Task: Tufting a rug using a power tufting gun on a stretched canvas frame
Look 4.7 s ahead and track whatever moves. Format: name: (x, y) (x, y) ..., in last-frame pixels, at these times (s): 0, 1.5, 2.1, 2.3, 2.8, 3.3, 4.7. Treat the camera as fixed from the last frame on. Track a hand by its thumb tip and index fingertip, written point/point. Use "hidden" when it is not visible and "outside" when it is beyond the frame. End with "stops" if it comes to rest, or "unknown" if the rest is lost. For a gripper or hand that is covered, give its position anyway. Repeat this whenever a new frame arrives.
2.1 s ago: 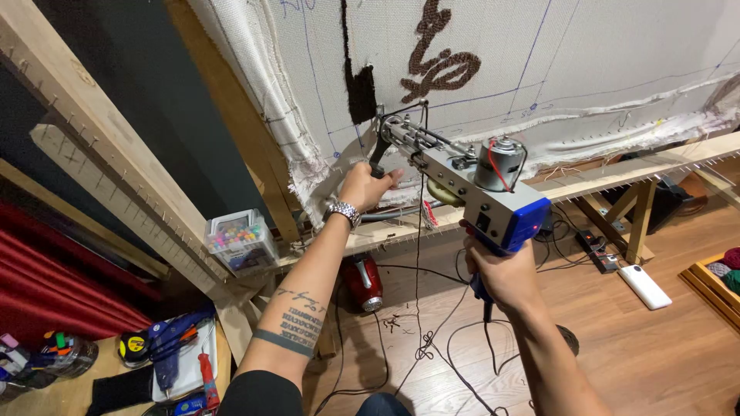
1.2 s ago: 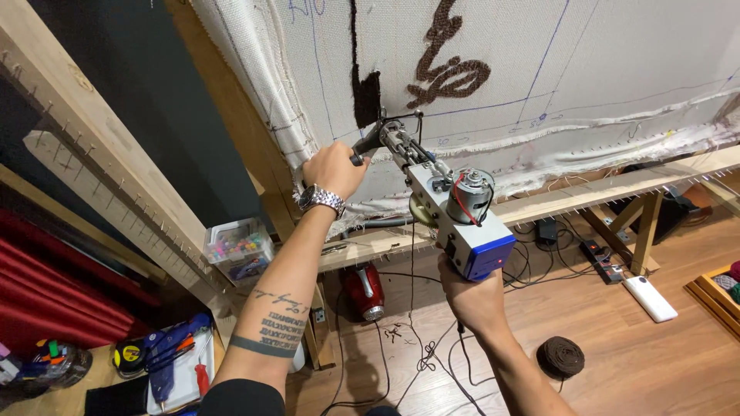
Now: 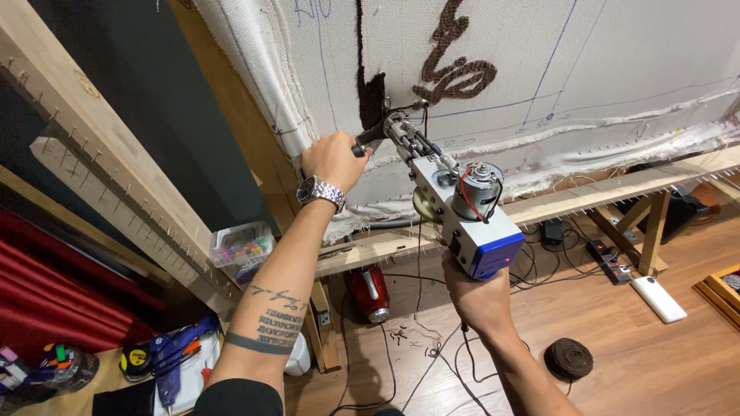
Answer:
silver and blue tufting gun: (461, 203) (463, 192) (459, 195) (459, 192) (459, 186) (481, 181) (549, 238)
left hand: (361, 154)/(356, 169) (356, 133)/(349, 147) (354, 131)/(347, 140) (354, 129)/(347, 137) (352, 120)/(344, 125) (354, 113)/(339, 112) (403, 128)/(388, 117)
right hand: (443, 252)/(437, 249) (441, 244)/(432, 239) (429, 247)/(430, 240) (429, 245)/(426, 235) (425, 239)/(419, 229) (446, 236)/(446, 256) (528, 299)/(525, 281)

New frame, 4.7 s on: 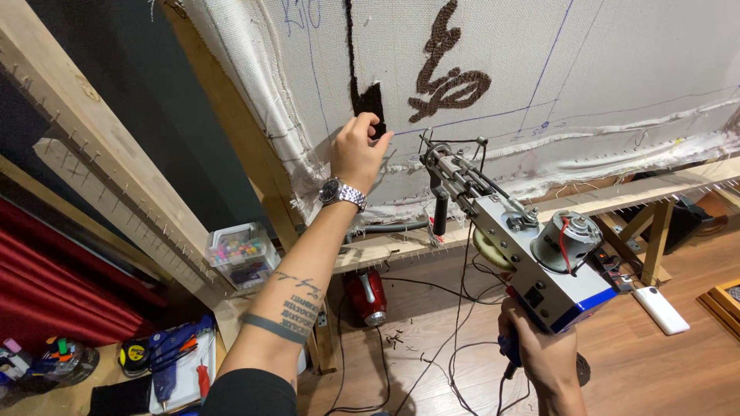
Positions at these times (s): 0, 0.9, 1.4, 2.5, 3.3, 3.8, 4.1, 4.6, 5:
silver and blue tufting gun: (530, 245) (541, 252) (543, 255) (536, 250) (557, 241) (527, 244) (523, 249) (526, 264) (509, 269)
left hand: (392, 134)/(378, 124) (398, 195)/(397, 196) (334, 170)/(291, 129) (294, 134)/(277, 165) (292, 132)/(272, 164) (323, 170)/(294, 151) (444, 242)/(427, 227) (442, 254)/(449, 243) (444, 253)/(420, 263)
right hand: (507, 305)/(506, 287) (518, 307)/(518, 290) (518, 311)/(516, 292) (511, 304)/(511, 285) (543, 297)/(535, 280) (517, 307)/(511, 288) (511, 320)/(505, 296) (532, 333)/(537, 326) (506, 337)/(510, 324)

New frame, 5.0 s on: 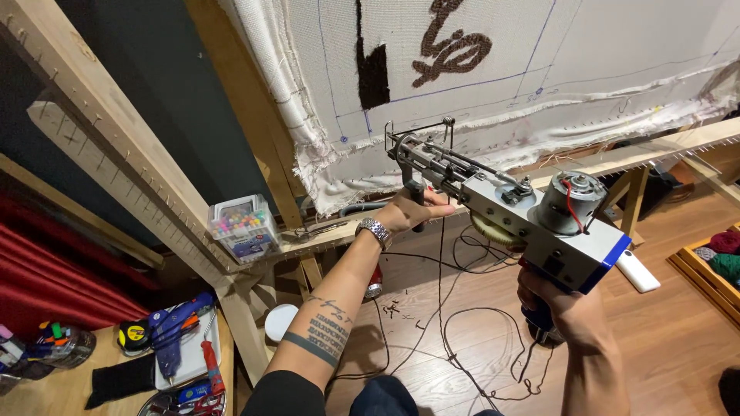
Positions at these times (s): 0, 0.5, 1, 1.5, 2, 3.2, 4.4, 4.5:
silver and blue tufting gun: (523, 215) (514, 193) (488, 187) (483, 182) (459, 177) (455, 163) (449, 150) (450, 149)
left hand: (455, 208)/(433, 218) (447, 185)/(447, 186) (405, 163)/(395, 179) (399, 160)/(392, 178) (376, 150)/(367, 145) (375, 131)/(364, 127) (365, 119)/(354, 109) (366, 118)/(355, 107)
right hand: (521, 276)/(524, 265) (505, 257)/(509, 255) (468, 249)/(474, 254) (467, 236)/(469, 250) (447, 228)/(448, 230) (440, 216)/(440, 217) (434, 201)/(431, 195) (431, 199)/(435, 202)

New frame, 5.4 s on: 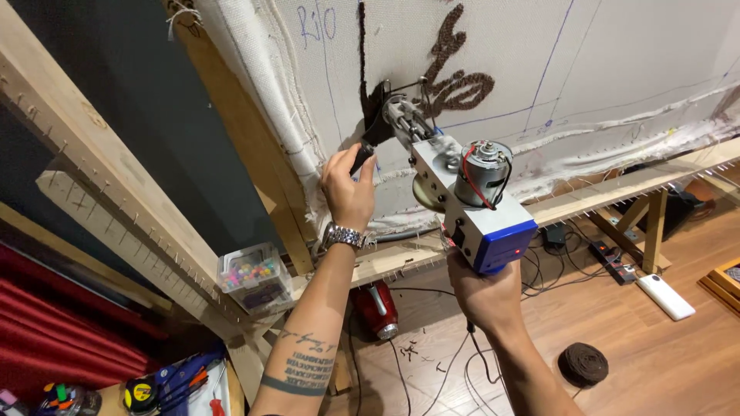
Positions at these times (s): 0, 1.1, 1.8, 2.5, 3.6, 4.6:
silver and blue tufting gun: (469, 194) (502, 206) (532, 255) (443, 309) (469, 331) (505, 352)
dark brown yarn strand: (475, 342) (475, 342) (475, 342) (556, 404) (569, 394) outside
left hand: (373, 158)/(360, 146) (387, 167)/(376, 159) (436, 231)/(422, 252) (399, 300)/(393, 303) (470, 320)/(463, 322) (503, 334)/(502, 336)
right hand: (452, 248)/(449, 256) (476, 267)/(478, 285) (559, 316)/(534, 304) (567, 388)/(563, 376) (564, 413)/(569, 397) outside

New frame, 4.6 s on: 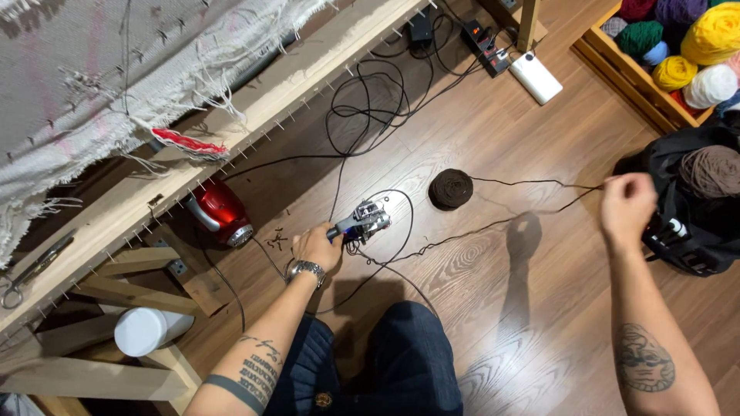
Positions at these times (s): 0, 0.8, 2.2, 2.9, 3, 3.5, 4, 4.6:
dark brown yarn strand: (599, 187) (434, 250) (484, 232) (413, 195) (405, 195) (284, 200) (427, 197) (350, 286)
left hand: (338, 237)/(340, 238) (346, 240)/(334, 236) (470, 219)/(474, 172) (287, 218)/(289, 227) (279, 216)/(284, 219) (325, 190)/(332, 180) (316, 225)/(317, 220) (309, 257)/(307, 258)
right hand: (620, 179)/(611, 182) (406, 259)/(407, 257) (474, 201)/(474, 197) (543, 150)/(547, 153) (547, 152)/(547, 161) (324, 202)/(319, 188) (442, 201)/(441, 189) (348, 275)/(363, 258)

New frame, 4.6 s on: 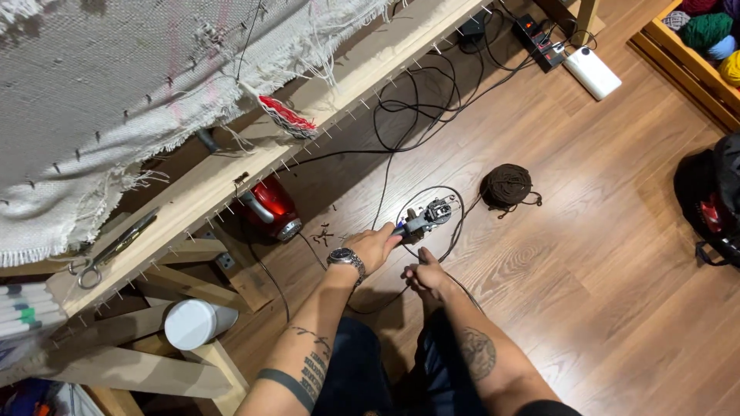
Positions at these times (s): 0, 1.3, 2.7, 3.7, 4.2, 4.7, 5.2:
dark brown yarn strand: (414, 277) (400, 254) (463, 198) (469, 122) (481, 202) (471, 205) (463, 204)
wire threader with red and white tassel: (287, 116) (287, 116) (287, 116) (352, 181) (374, 203) (395, 206) (416, 208)
left hand: (398, 237)/(390, 240) (396, 233)/(389, 236) (393, 220)/(387, 218) outside (437, 206)/(446, 201) (434, 210)/(443, 207) (437, 215)/(444, 208)
right hand: (409, 267)/(421, 251) (396, 262)/(398, 244) (461, 189)/(469, 181) (470, 131)/(468, 113) (485, 201)/(486, 193) (475, 205)/(475, 197) (466, 203)/(462, 200)

